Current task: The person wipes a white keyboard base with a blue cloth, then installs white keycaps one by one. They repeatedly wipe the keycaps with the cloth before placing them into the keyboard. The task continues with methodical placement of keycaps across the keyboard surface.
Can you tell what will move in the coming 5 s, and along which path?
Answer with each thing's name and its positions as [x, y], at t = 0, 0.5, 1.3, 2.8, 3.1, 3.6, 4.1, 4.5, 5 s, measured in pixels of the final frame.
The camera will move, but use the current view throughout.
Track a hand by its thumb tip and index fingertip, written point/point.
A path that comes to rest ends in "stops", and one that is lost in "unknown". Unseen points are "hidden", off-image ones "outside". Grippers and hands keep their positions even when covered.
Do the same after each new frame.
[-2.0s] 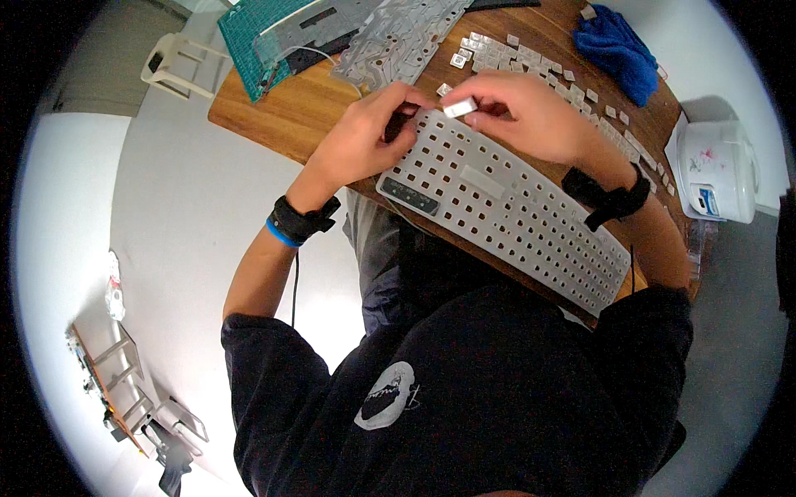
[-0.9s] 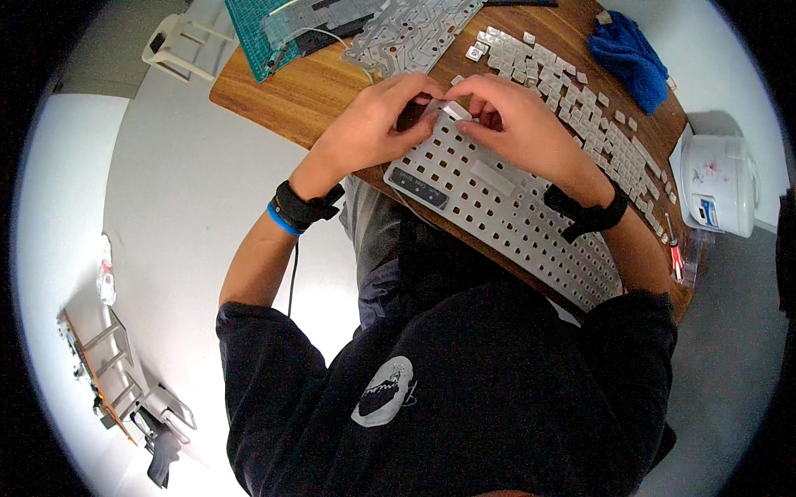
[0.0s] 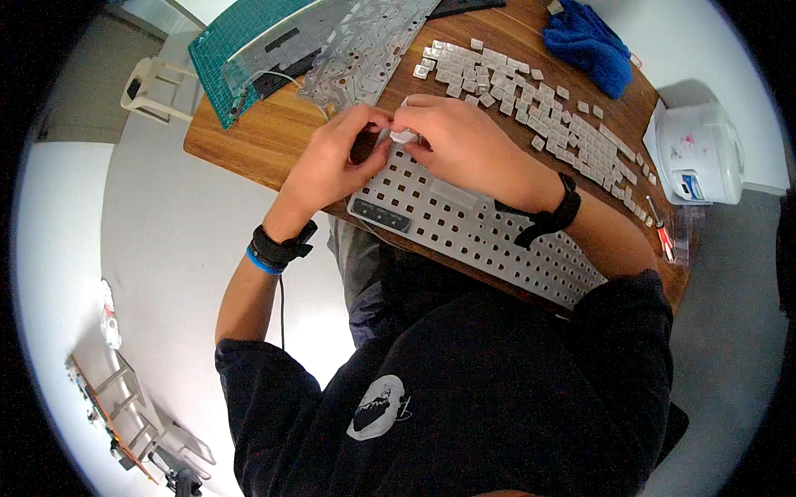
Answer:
long white keycap: [403, 137] [404, 133] [420, 126] [411, 131] [407, 132] [404, 136] [408, 133] [434, 137] [430, 137]
right hand: [408, 146]/[403, 133] [413, 143]/[406, 128] [430, 147]/[409, 114] [422, 142]/[407, 121] [419, 143]/[409, 124] [417, 142]/[405, 129] [423, 143]/[402, 122] [442, 148]/[425, 127] [445, 138]/[428, 120]

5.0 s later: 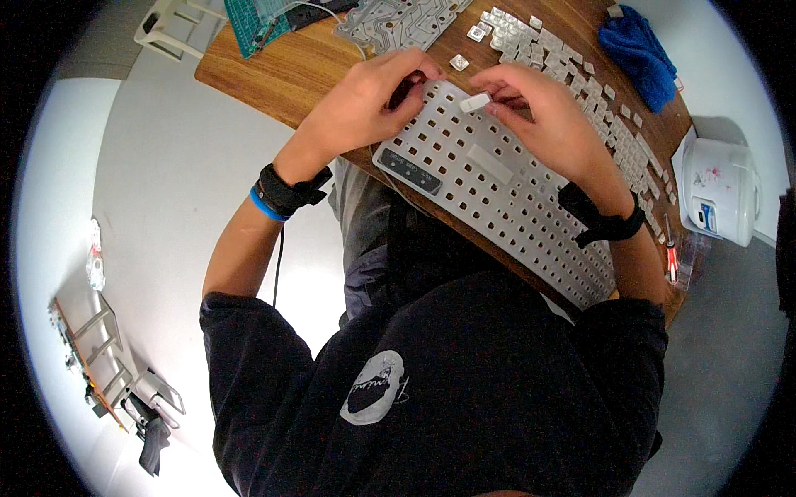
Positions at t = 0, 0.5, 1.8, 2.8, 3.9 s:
long white keycap: [474, 102] [475, 105] [433, 92] hidden [456, 76]
left hand: [418, 87]/[433, 74] [418, 87]/[434, 74] [405, 87]/[431, 62] [412, 110]/[427, 71] [403, 95]/[436, 58]
right hand: [489, 106]/[475, 83] [485, 113]/[474, 94] [440, 107]/[436, 85] [441, 108]/[435, 91] [461, 84]/[447, 74]

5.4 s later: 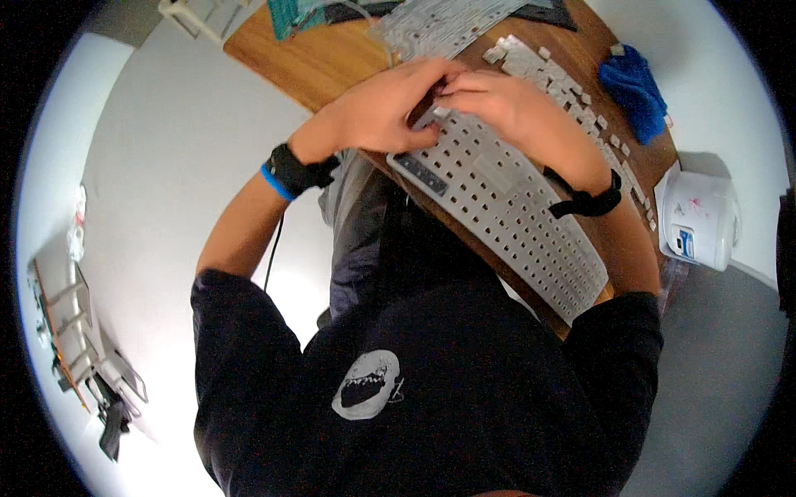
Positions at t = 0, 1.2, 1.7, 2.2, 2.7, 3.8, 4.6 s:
small square white keycap: hidden [545, 47] [514, 76] [489, 97] [470, 114] [473, 105] [466, 107]
left hand: [427, 126]/[463, 72] [428, 114]/[458, 92] stops
right hand: [471, 117]/[446, 99] [543, 47]/[539, 39] [515, 85]/[510, 67] [494, 108]/[488, 94] [478, 124]/[462, 107] [476, 107]/[466, 100] [478, 117]/[464, 99]

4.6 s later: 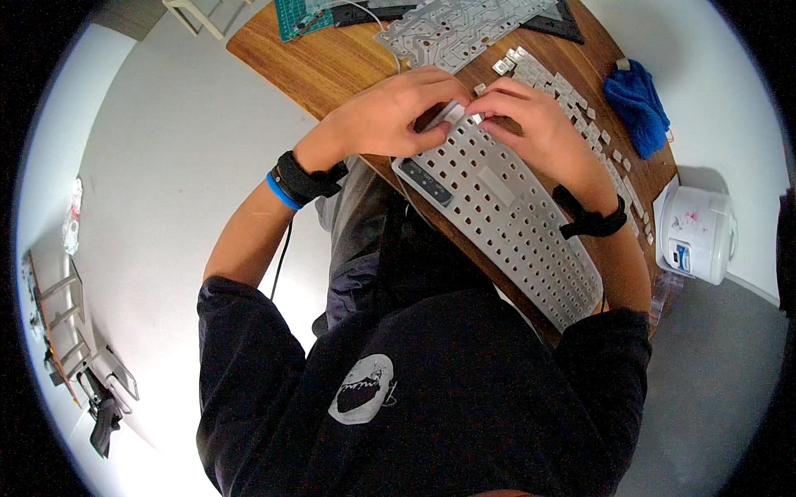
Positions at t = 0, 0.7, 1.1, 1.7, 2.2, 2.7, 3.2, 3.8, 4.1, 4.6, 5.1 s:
wide white keycap: hidden hidden hidden [557, 80] [563, 74] [532, 94] [571, 53] [592, 50] [598, 52] [606, 55] [621, 65]
blue cloth: [637, 106] [637, 106] [637, 106] [637, 106] [637, 106] [637, 106] [630, 97] [621, 102] [622, 101] [626, 105] [629, 113]
left hand: [440, 125]/[465, 104] [439, 128]/[469, 100] [439, 123]/[466, 102] [435, 122]/[467, 110] [437, 123]/[470, 110] [484, 81]/[500, 77] [582, 43]/[586, 52] [604, 50]/[598, 49] [603, 55]/[604, 49] [611, 61]/[609, 46] [625, 67]/[613, 53]
right hand: [487, 129]/[474, 109] [477, 128]/[480, 121] [477, 129]/[472, 120] [564, 84]/[554, 71] [566, 72]/[559, 59] [537, 104]/[535, 77] [620, 88]/[637, 73] [611, 74]/[616, 54] [618, 68]/[624, 51] [618, 69]/[620, 54] [638, 83]/[641, 69]

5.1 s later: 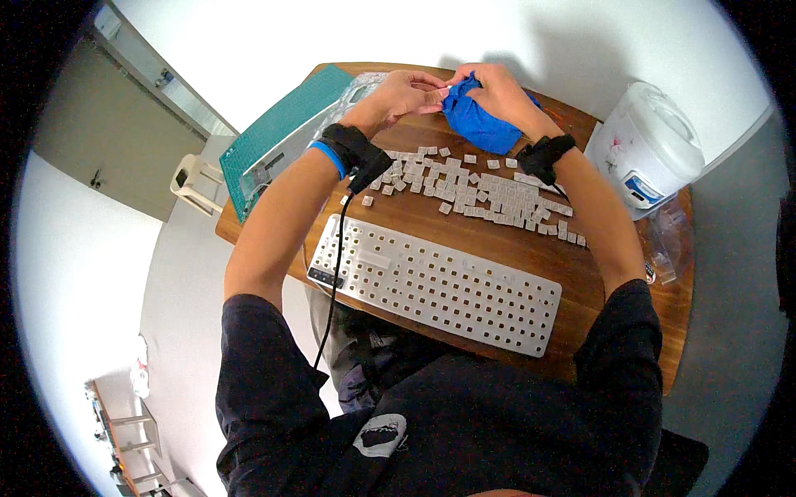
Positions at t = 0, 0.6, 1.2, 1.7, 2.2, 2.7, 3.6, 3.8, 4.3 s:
wide white keycap: [448, 91] [444, 87] [436, 89] [443, 84] [437, 93] [431, 104] [359, 201] [345, 222] [344, 227]
blue cloth: [483, 119] [474, 110] [467, 112] [466, 112] [465, 111] [473, 114] stops
left hand: [445, 91]/[441, 86] [446, 95]/[449, 90] [441, 100]/[444, 97] [447, 91]/[448, 85] [447, 107]/[443, 91] [434, 110]/[435, 86] [341, 217]/[346, 195] [340, 231]/[346, 218] [342, 237]/[347, 224]
right hand: [460, 92]/[452, 80] [468, 93]/[456, 81] [467, 91]/[445, 85] [464, 91]/[448, 80] [453, 93]/[445, 81] [495, 124]/[467, 88] [390, 216]/[371, 199] [374, 243]/[365, 223] [370, 245]/[362, 225]

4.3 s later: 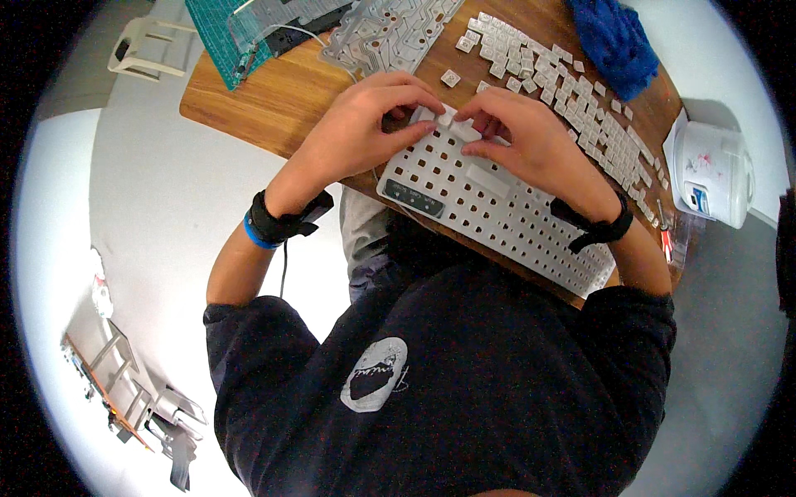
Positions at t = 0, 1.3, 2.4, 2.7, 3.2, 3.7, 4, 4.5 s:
blue cloth: [614, 43] [614, 43] [614, 43] [614, 43] [617, 41] [622, 38] [620, 36] [630, 48]
small white keycap: hidden hidden hidden hidden hidden [545, 34] [547, 31] [559, 1]
left hand: [425, 128]/[437, 110] [433, 124]/[444, 108] [416, 135]/[424, 113] [445, 110]/[447, 98] [559, 50]/[569, 54] [539, 45]/[556, 44] [538, 41]/[560, 39] [565, 14]/[557, 11]
right hand: [468, 151]/[462, 119] [468, 150]/[492, 129] [577, 89]/[584, 72] [608, 73]/[616, 40] [619, 70]/[620, 52] [609, 76]/[614, 57] [606, 74]/[609, 57] [635, 56]/[638, 45]

